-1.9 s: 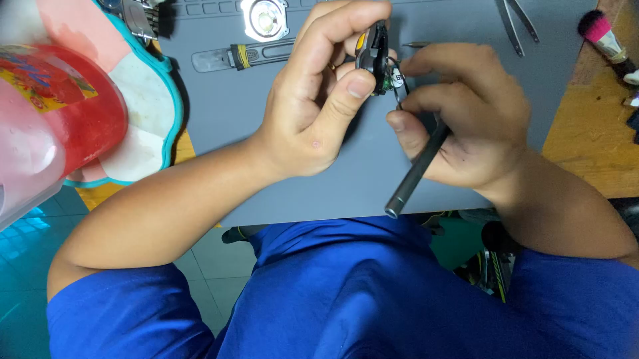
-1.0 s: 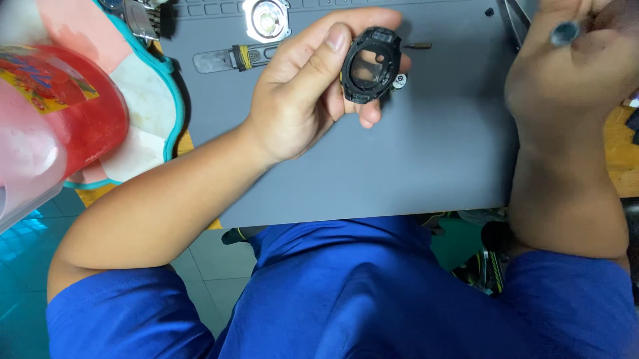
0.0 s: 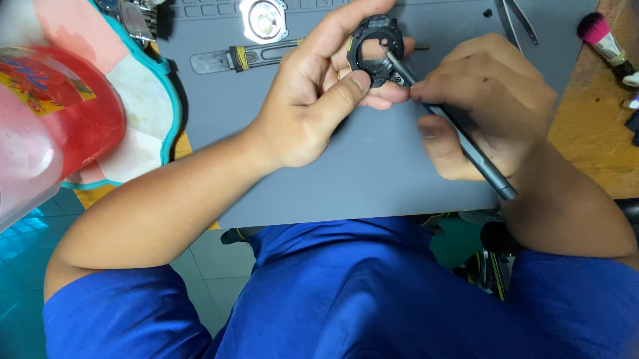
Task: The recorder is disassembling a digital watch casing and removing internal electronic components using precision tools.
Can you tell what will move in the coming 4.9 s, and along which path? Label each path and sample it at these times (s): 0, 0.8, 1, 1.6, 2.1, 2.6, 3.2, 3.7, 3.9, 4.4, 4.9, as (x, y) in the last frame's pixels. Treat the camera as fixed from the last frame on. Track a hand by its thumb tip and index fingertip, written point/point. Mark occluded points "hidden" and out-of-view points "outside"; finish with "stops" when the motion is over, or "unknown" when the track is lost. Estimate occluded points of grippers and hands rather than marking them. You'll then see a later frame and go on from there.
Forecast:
black watch case: (376, 50) (379, 42) (379, 50) (379, 57) (377, 60) (376, 61) (376, 66) (376, 70) (376, 68) (360, 70) (369, 73)
gray precision screwdriver: (449, 122) (432, 116) (433, 119) (435, 119) (433, 120) (435, 119) (436, 124) (431, 128) (420, 128) (470, 104) (495, 112)
left hand: (370, 75)/(382, 4) (371, 77)/(380, 3) (366, 71)/(386, 8) (349, 41)/(394, 11) (349, 44)/(394, 13) (349, 38)/(393, 14) (351, 40)/(398, 23) (350, 48)/(392, 27) (347, 46)/(386, 26) (370, 61)/(372, 39) (375, 62)/(373, 41)
right hand: (424, 116)/(418, 92) (405, 120)/(395, 87) (407, 124)/(395, 98) (415, 128)/(395, 106) (411, 125)/(388, 110) (420, 118)/(393, 98) (424, 131)/(398, 105) (418, 127)/(392, 113) (409, 133)/(384, 112) (433, 107)/(450, 82) (478, 103)/(484, 80)

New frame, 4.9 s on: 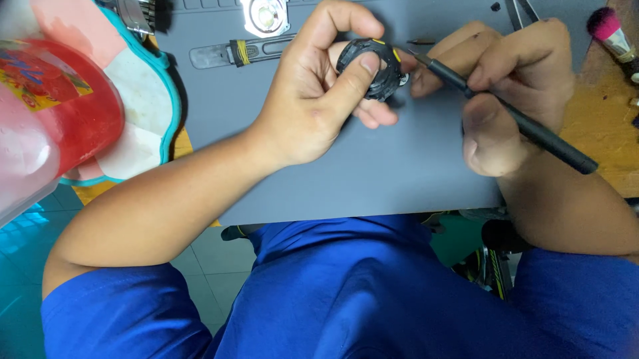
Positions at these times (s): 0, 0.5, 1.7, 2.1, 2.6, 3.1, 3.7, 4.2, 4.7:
black watch case: (369, 69) (366, 62) (363, 71) (358, 74) (355, 71) (354, 75) (356, 76) stops
gray precision screwdriver: (499, 109) (452, 121) (430, 133) (431, 136) (426, 132) (426, 134) (429, 135) (429, 131) (434, 128)
small yellow watch button: (396, 55) (391, 45) (372, 43) (370, 46) (368, 44) (368, 47) (368, 51) (369, 44) (367, 43)
left hand: (375, 57)/(373, 36) (375, 53)/(391, 25) (367, 57)/(388, 44) (364, 58)/(387, 52) (363, 59)/(388, 30) (359, 62)/(385, 37) (363, 64)/(387, 42) (365, 57)/(387, 40) (363, 58)/(387, 36)
right hand: (482, 100)/(488, 77) (408, 100)/(413, 88) (391, 100)/(399, 100) (388, 103)/(395, 102) (387, 101)/(390, 97) (385, 103)/(389, 103) (391, 106)/(393, 102) (391, 99)/(395, 99) (391, 98)/(403, 93)

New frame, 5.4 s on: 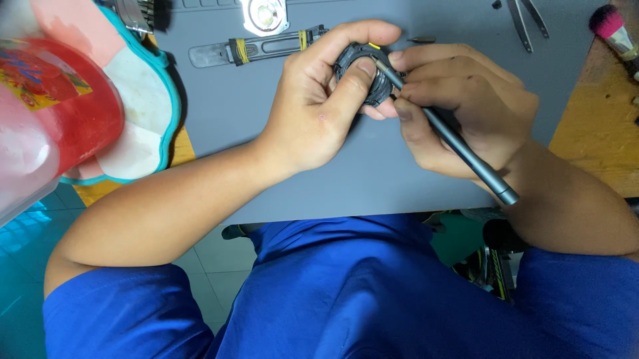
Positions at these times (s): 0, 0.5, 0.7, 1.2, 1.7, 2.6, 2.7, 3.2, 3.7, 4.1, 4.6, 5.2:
right hand: (399, 98)/(410, 95) (396, 88)/(409, 95) (395, 87)/(411, 93) (403, 85)/(415, 91) (396, 96)/(407, 97) (398, 98)/(409, 97) (397, 96)/(408, 97) (396, 97)/(407, 95) (393, 98)/(401, 97) (392, 97)/(397, 101) (395, 110)/(398, 106) (402, 116)/(402, 109)

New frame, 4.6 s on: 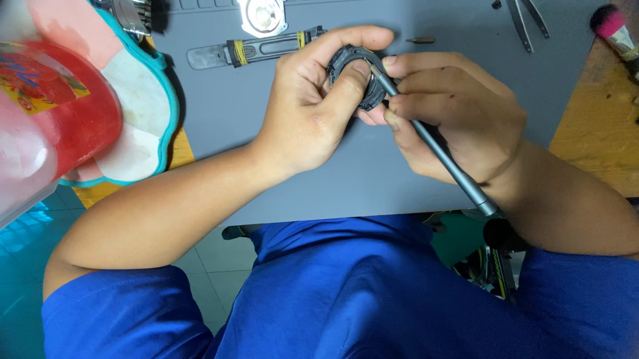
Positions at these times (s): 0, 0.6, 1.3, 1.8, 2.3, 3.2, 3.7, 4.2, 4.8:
black watch case: (357, 77) (361, 82) (362, 85) (360, 85) (359, 84) (359, 86) stops
gray precision screwdriver: (432, 140) (438, 141) (439, 147) (431, 147) (428, 148) (432, 148) (432, 149) (427, 152) (436, 151)
left hand: (365, 60)/(389, 38) (370, 67)/(394, 38) (374, 72)/(395, 57) (370, 70)/(392, 60) (369, 70)/(391, 60) (368, 74)/(392, 59) stops
right hand: (392, 111)/(395, 108) (398, 117)/(399, 111) (397, 119)/(403, 115) (396, 127)/(400, 112) (393, 123)/(399, 112) (396, 127)/(400, 114) (391, 127)/(400, 116) (393, 130)/(401, 117) (396, 129)/(405, 119)

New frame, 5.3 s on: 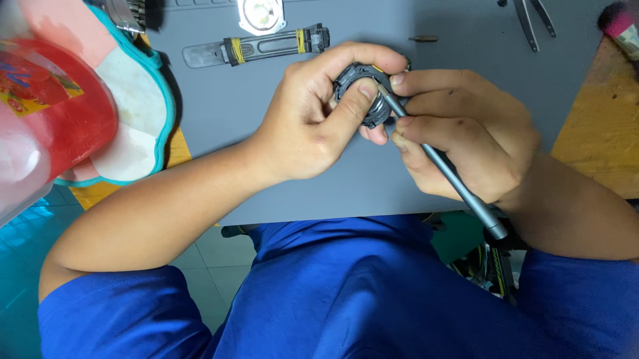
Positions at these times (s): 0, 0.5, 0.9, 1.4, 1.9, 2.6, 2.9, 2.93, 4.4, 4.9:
black watch case: (363, 94) (363, 94) (364, 94) (359, 92) (356, 91) (359, 78) (359, 91) (360, 92) (378, 147) (341, 64)
gray precision screwdriver: (438, 160) (434, 161) (434, 163) (429, 161) (424, 159) (457, 85) (436, 97) (435, 98) hidden (548, 65)
small yellow watch button: (377, 69) (377, 67) (379, 66) (373, 61) (369, 58) (370, 47) (382, 70) (383, 71) hidden outside
left hand: (376, 82)/(398, 67) (375, 80)/(399, 69) (376, 79)/(399, 70) (365, 77)/(393, 66) (362, 76)/(387, 57) (365, 64)/(392, 40) (371, 89)/(404, 72) (371, 89)/(404, 76) (379, 148)/(405, 157) (347, 46)/(362, 27)
right hand: (401, 134)/(408, 126) (396, 135)/(407, 127) (398, 137)/(407, 123) (393, 131)/(399, 125) (385, 123)/(389, 121) (411, 55)/(417, 40) (392, 84)/(403, 93) (391, 84)/(402, 94) unknown

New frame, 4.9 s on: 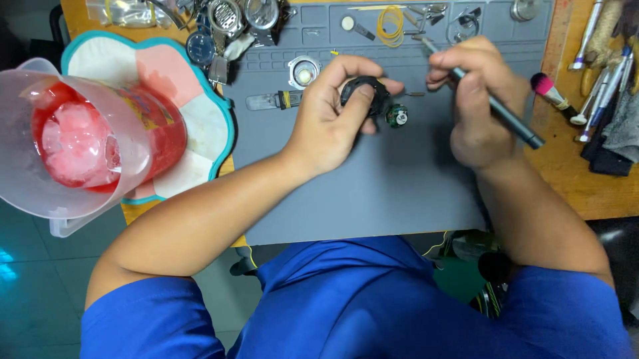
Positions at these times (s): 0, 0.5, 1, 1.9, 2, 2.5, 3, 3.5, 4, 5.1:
gray precision screwdriver: (481, 92) (460, 133) (447, 132) (432, 135) (428, 135) (426, 138) (422, 141) stops
left hand: (369, 85)/(378, 75) (375, 96)/(383, 73) (381, 98)/(388, 74) (377, 94)/(387, 78) (376, 94)/(387, 81) (377, 93)/(387, 82) (375, 92)/(386, 81) (374, 90)/(385, 74) (374, 95)/(386, 76) (370, 95)/(385, 83)
right hand: (472, 74)/(436, 62) (419, 113)/(426, 107) (408, 117)/(422, 109) (400, 118)/(400, 121) (397, 122)/(397, 119) (396, 119)/(398, 116) (397, 120)/(400, 120) (396, 113)/(397, 112) (394, 117)/(394, 115) (393, 121)/(394, 120)

